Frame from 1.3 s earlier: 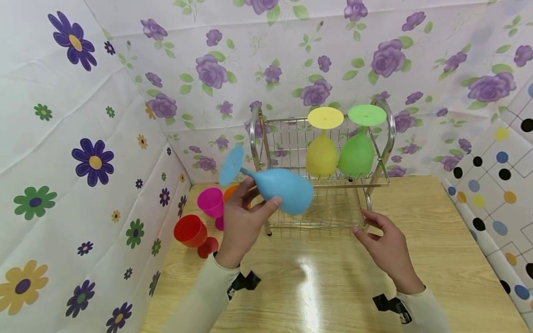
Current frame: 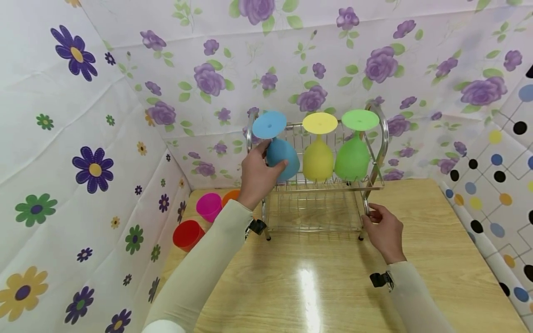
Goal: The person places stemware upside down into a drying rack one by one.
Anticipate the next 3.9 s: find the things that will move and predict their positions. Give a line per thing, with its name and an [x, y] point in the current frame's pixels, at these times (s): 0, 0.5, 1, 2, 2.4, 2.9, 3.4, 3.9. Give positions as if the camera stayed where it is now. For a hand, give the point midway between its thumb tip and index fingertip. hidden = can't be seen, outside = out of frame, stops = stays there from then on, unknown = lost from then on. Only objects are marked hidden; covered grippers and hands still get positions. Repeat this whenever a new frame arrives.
left hand: [276, 150] [279, 153] [281, 154] [265, 175] [246, 196] [222, 217] [184, 237] [186, 238]

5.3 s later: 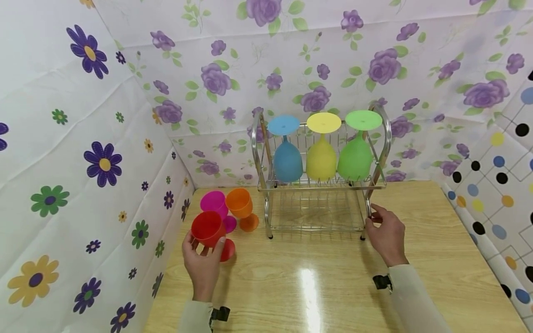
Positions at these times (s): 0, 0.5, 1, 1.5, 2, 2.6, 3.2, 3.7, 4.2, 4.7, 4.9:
red plastic wine glass: [211, 232] [226, 227] [246, 222] [274, 223] [298, 234] [308, 241] [310, 242] [309, 235] [311, 228] [310, 233] [310, 234]
left hand: [207, 230] [224, 224] [244, 222] [271, 223] [295, 233] [308, 241] [309, 243] [303, 237] [288, 239] [297, 236] [300, 236]
right hand: [363, 210] [367, 211] [361, 214] [343, 218] [321, 229] [311, 236] [311, 240] [320, 235] [330, 228] [332, 231] [332, 234]

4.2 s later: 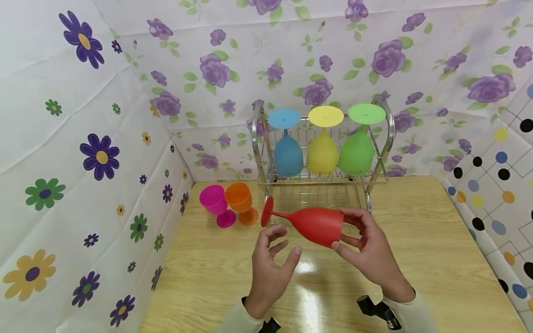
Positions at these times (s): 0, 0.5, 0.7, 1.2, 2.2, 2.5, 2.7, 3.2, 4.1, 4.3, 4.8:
red plastic wine glass: [312, 225] [312, 229] [312, 230] [310, 234] [309, 227] [311, 225] [314, 225] [320, 224] [327, 215] [328, 212] [333, 204]
left hand: [289, 234] [298, 231] [301, 231] [301, 230] [304, 223] [307, 222] [310, 223] [317, 222] [323, 211] [324, 209] [329, 203]
right hand: [331, 224] [333, 226] [333, 230] [330, 233] [346, 224] [350, 218] [353, 213] [360, 206] stops

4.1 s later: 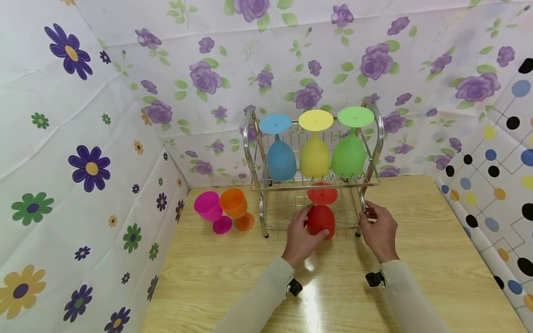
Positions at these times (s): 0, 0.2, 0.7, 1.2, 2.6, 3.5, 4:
red plastic wine glass: [321, 217] [323, 214] [328, 206] [333, 205] [334, 209] stops
left hand: [317, 214] [319, 211] [324, 206] [329, 205] [294, 210] [228, 222] [209, 217]

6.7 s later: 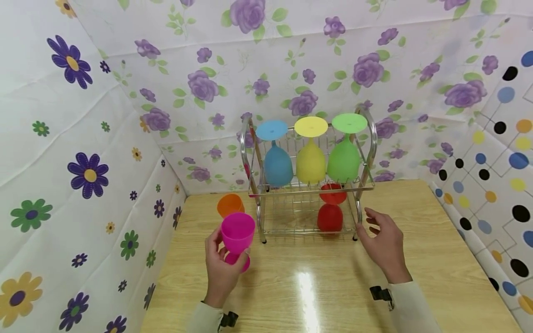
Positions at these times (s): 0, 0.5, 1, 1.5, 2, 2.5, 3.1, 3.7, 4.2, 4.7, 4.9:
pink plastic wine glass: [237, 237] [273, 253] [293, 264] [304, 268] [307, 269] [308, 262] [309, 249] [307, 246] [300, 249] stops
left hand: [235, 235] [267, 251] [288, 263] [300, 266] [304, 267] [300, 262] [287, 256] [286, 253] [293, 249] stops
right hand: [355, 215] [345, 231] [321, 249] [311, 259] [310, 261] [315, 257] [328, 246] [325, 243] [318, 246] stops

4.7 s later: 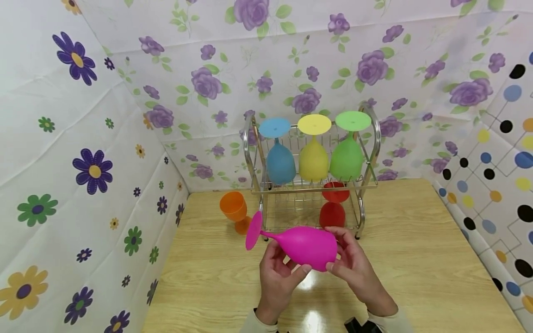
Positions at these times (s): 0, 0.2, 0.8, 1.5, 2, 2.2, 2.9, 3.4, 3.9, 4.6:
pink plastic wine glass: [302, 246] [302, 244] [296, 231] [298, 228] [301, 223] [301, 221] [302, 210] stops
left hand: [296, 245] [295, 243] [292, 230] [294, 228] [296, 222] [296, 219] [297, 210] [299, 209] [299, 211] [293, 210]
right hand: [321, 242] [321, 240] [337, 229] [351, 214] [356, 209] stops

